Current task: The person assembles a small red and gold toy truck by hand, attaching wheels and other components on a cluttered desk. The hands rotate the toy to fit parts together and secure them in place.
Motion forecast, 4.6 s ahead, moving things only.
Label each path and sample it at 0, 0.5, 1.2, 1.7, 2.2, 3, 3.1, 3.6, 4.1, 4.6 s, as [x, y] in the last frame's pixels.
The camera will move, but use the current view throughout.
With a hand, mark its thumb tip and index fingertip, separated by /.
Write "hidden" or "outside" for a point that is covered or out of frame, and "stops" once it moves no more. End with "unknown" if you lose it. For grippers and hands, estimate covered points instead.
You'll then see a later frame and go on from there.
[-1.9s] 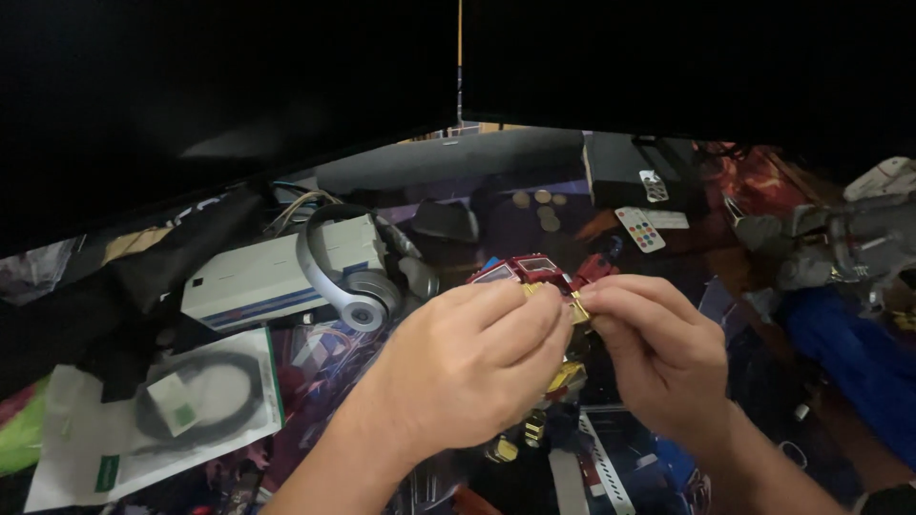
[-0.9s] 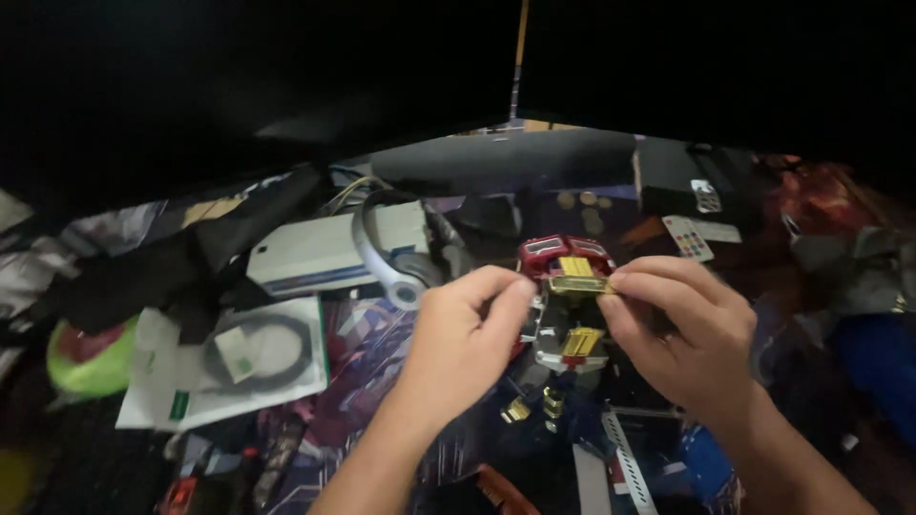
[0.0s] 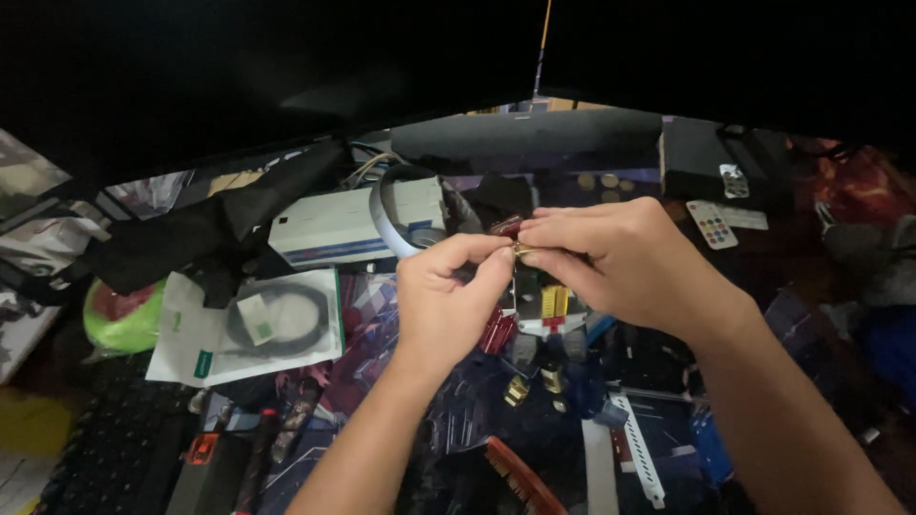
red and gold toy truck robot: [541, 286] [557, 275] [558, 247] [555, 237] [553, 241] [538, 244] [527, 242] [539, 230] [521, 218] [528, 216]
left hand: [508, 253]/[511, 242] [518, 278]/[527, 262] [556, 311]/[538, 254] [531, 295]/[504, 227] [523, 284]/[523, 214] [500, 293]/[505, 252] [484, 291]/[493, 249] [501, 279]/[504, 241] [493, 279]/[496, 234] [487, 280]/[492, 236]
right hand: [532, 260]/[525, 235] [564, 260]/[558, 238] [591, 239]/[587, 229] [588, 255]/[602, 244] [581, 226]/[582, 207] [630, 218]/[618, 178] [617, 220]/[603, 192] [580, 260]/[570, 217] [571, 250]/[561, 218] [573, 249]/[569, 217]

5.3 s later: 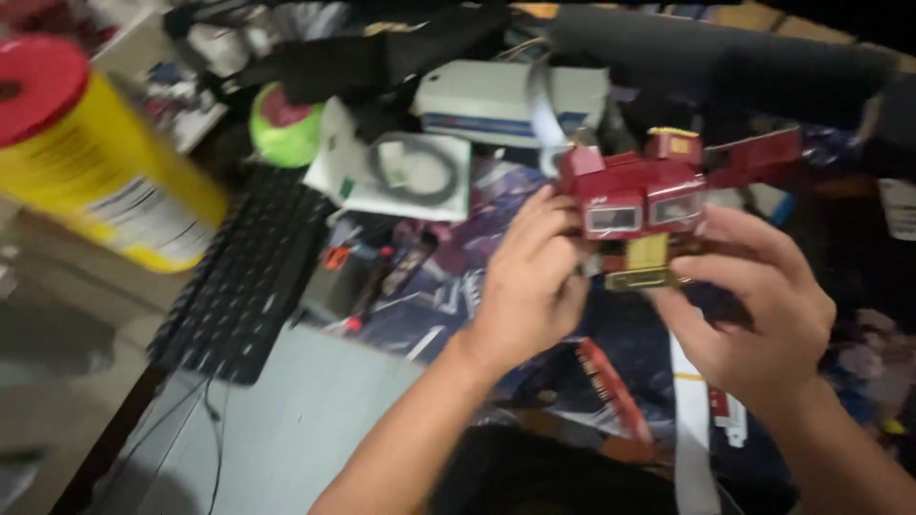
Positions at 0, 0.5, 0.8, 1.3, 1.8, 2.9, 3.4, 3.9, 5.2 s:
red and gold toy truck robot: [641, 222] [644, 243] [656, 216] [698, 191] [716, 181] [899, 135] outside [910, 163] [668, 177]
small red and gold toy part: hidden hidden hidden hidden hidden hidden hidden [709, 258] [583, 220]
left hand: [573, 270]/[586, 251] [573, 298]/[590, 247] [491, 295]/[491, 266] [634, 276]/[629, 191] [654, 249]/[654, 175] [553, 356]/[554, 351] [656, 236]/[682, 228] [684, 261]/[703, 250] [558, 234]/[586, 218]
right hand: [642, 283]/[678, 248] [622, 310]/[667, 240] [618, 273]/[688, 198] [650, 260]/[749, 156] [678, 263]/[769, 139] [898, 180]/outside [867, 248]/outside [797, 252]/outside [613, 258]/[702, 182]

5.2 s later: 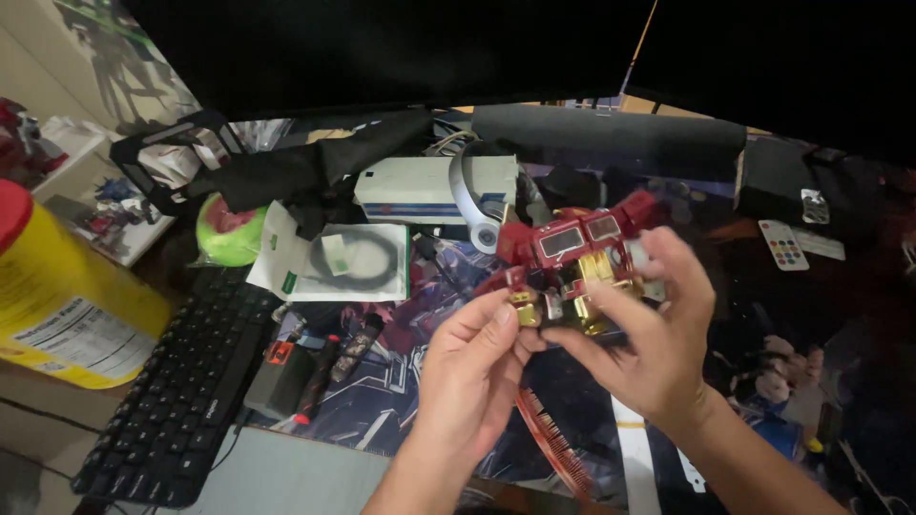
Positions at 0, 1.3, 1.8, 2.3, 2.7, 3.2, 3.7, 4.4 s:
red and gold toy truck robot: [584, 265] [560, 274] [567, 259] [531, 261] [532, 279] [530, 285] [524, 290] [524, 281]
small red and gold toy part: [524, 300] [512, 321] [485, 359] hidden hidden hidden hidden hidden
left hand: [503, 314]/[527, 298] [507, 331]/[519, 335] [501, 374]/[481, 376] [549, 329]/[463, 229] [534, 348]/[481, 233] [534, 350]/[478, 239] [532, 350]/[472, 240] [532, 347]/[470, 243]
right hand: [553, 332]/[605, 270] [540, 324]/[544, 321] [628, 286]/[633, 226] [560, 317]/[588, 237] [575, 338]/[573, 260] [585, 285]/[586, 271] [577, 300]/[573, 296] [572, 289]/[572, 260]

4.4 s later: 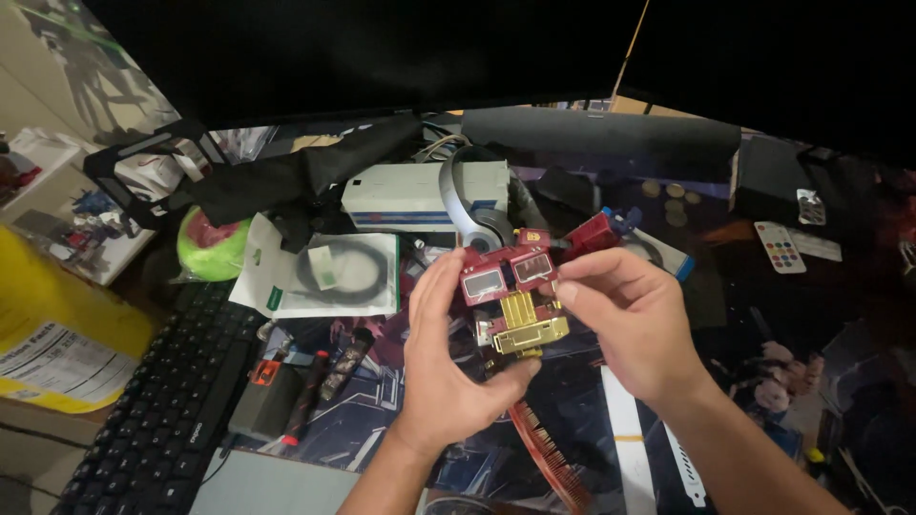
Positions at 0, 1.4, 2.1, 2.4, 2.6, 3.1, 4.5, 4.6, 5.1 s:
red and gold toy truck robot: [514, 293] [488, 332] [503, 344] [514, 341] [525, 336] [546, 344] [543, 346] [545, 346] [540, 353]
left hand: [524, 363]/[455, 256] [507, 378]/[454, 283] [519, 390]/[462, 308] [545, 418]/[469, 313] [495, 359]/[462, 281] [530, 250]/[529, 227] [547, 249]/[548, 212] [553, 245]/[545, 217] [541, 238]/[537, 216]
right hand: [565, 300]/[564, 269] [622, 266]/[562, 241] [629, 260]/[570, 271] [596, 284]/[570, 237] [569, 276]/[554, 233] [569, 261]/[550, 230] [558, 276]/[570, 243] stops

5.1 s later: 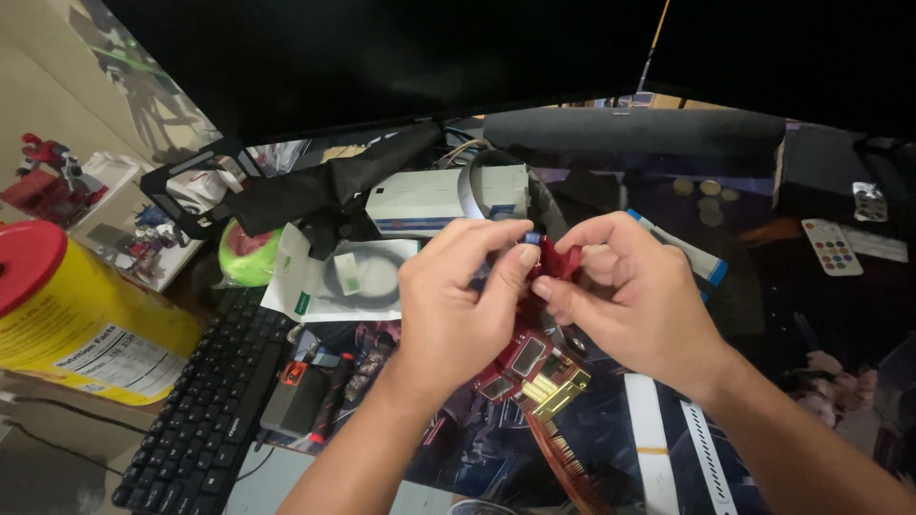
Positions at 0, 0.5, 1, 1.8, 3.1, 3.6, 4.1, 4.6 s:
red and gold toy truck robot: [530, 360] [531, 364] [535, 376] [543, 362] [543, 375] [545, 371] [547, 378] [535, 361]
left hand: [526, 247]/[521, 225] [534, 270]/[530, 237] [517, 315]/[546, 263] [533, 288]/[531, 242] [530, 285]/[533, 252] [542, 278]/[508, 263] [540, 287]/[555, 271] [526, 284]/[524, 242]
right hand: [548, 284]/[561, 252] [548, 291]/[561, 256] [561, 314]/[559, 279] [554, 296]/[558, 266] [551, 299]/[561, 269] [557, 301]/[568, 271] [559, 299]/[561, 265] [554, 293]/[561, 259]

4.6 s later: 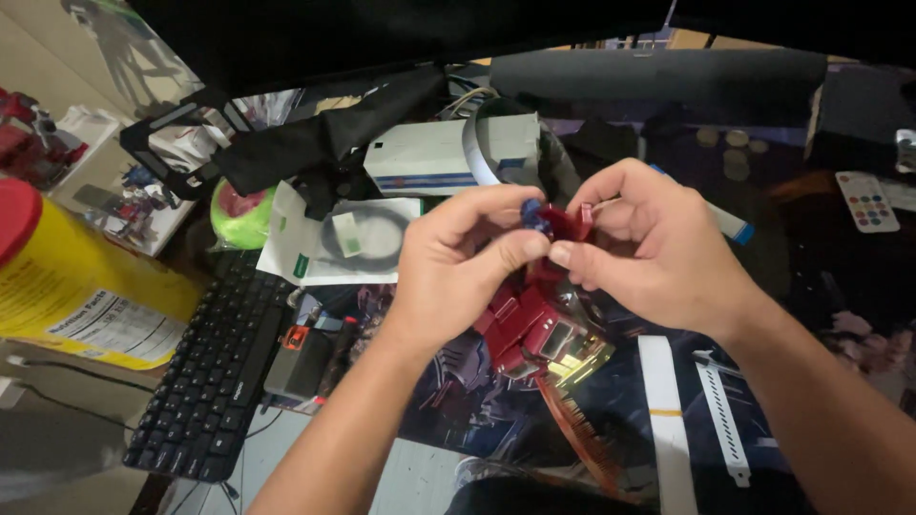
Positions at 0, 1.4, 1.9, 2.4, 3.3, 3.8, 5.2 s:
red and gold toy truck robot: [544, 329] [546, 339] [550, 339] [541, 334] [533, 333] [552, 314] [521, 303]
left hand: [534, 246]/[533, 199] [545, 253]/[551, 190] [555, 258]/[559, 215] [535, 251]/[525, 198] [519, 247]/[513, 211] [536, 301]/[479, 216] [516, 351]/[485, 264]
right hand: [565, 255]/[574, 218] [567, 247]/[565, 215] [568, 253]/[563, 214] [561, 238]/[546, 207] [558, 241]/[533, 204] [592, 214]/[561, 202] [547, 260]/[529, 229]

